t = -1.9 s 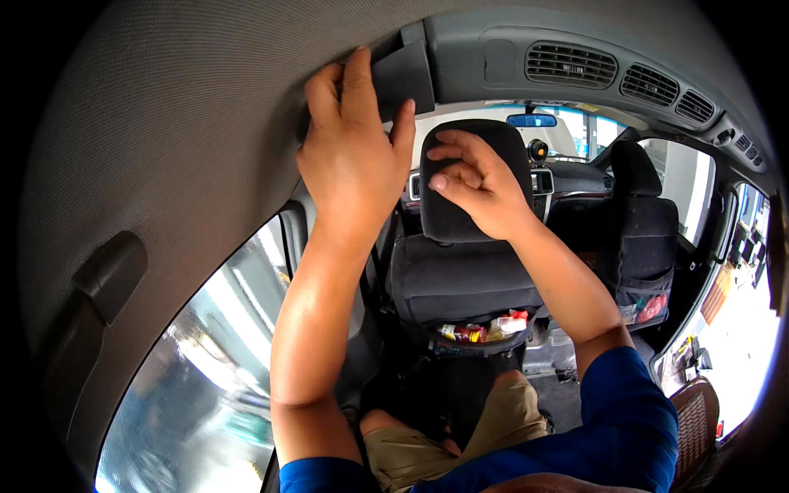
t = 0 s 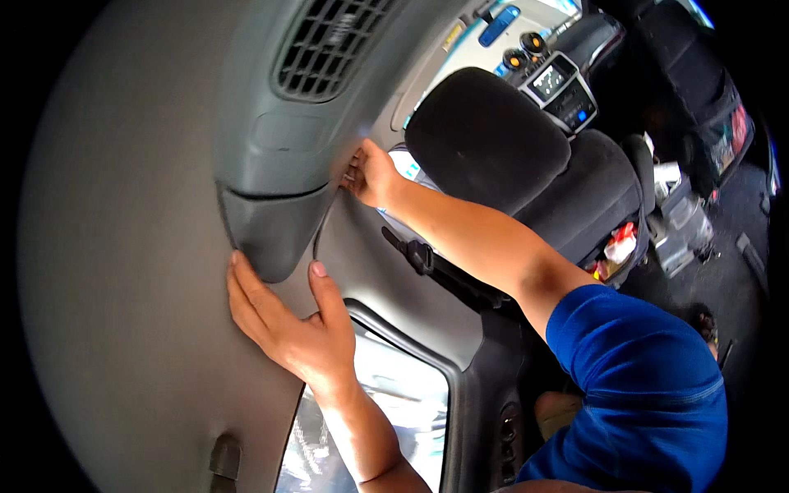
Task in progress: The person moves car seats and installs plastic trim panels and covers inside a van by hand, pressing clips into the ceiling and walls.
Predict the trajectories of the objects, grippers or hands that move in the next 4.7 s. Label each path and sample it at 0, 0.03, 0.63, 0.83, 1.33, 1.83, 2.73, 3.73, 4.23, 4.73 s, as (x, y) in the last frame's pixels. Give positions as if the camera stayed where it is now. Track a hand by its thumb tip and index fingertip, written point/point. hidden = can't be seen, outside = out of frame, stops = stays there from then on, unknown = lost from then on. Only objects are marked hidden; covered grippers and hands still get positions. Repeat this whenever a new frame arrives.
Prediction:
gray plastic trim cover: (271, 229) (270, 230) (268, 251) (269, 253) (274, 252) (295, 257) (310, 262) (338, 268) (338, 270) (309, 248)
left hand: (308, 262)/(240, 252) (305, 256)/(235, 247) (302, 249)/(231, 255) (305, 251)/(234, 262) (305, 255)/(234, 266) (306, 275)/(242, 289) (294, 269)/(308, 255) (324, 274)/(329, 266) (317, 277)/(322, 260) (287, 290)/(299, 260)
right hand: (353, 139)/(333, 145) (351, 138)/(332, 142) (344, 140)/(323, 155) (344, 143)/(322, 162) (333, 139)/(319, 164) (360, 207)/(355, 174) (349, 249)/(338, 229) (366, 249)/(352, 231) (366, 246)/(356, 233) (346, 238)/(334, 217)

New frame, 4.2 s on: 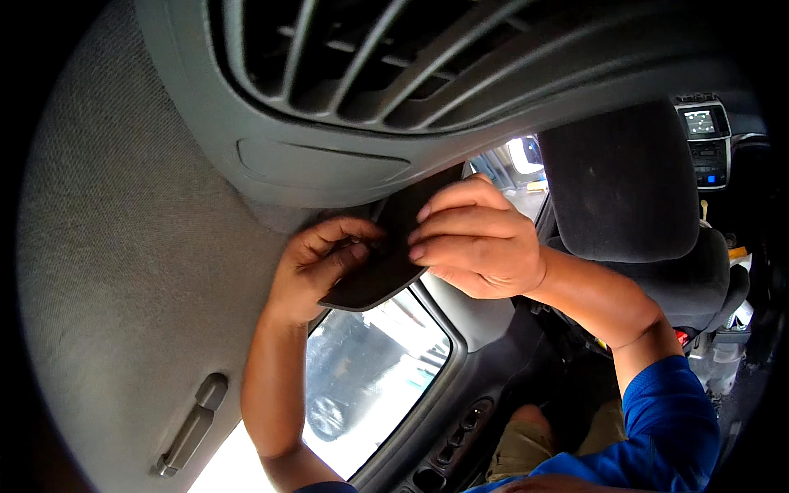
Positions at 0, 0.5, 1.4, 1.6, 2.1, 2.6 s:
gray plastic trim cover: (382, 269) (354, 244) (308, 219) (301, 214) (302, 194) (297, 174)
left hand: (361, 253)/(374, 235) (307, 295)/(345, 232) (336, 235)/(297, 205) (329, 263)/(289, 198) (339, 254)/(328, 247) (330, 218)/(326, 228)
right hand: (424, 266)/(418, 253) (404, 247)/(396, 228) (363, 239)/(374, 225) (353, 229)/(376, 221) (346, 219)/(374, 214) (342, 210)/(371, 208)

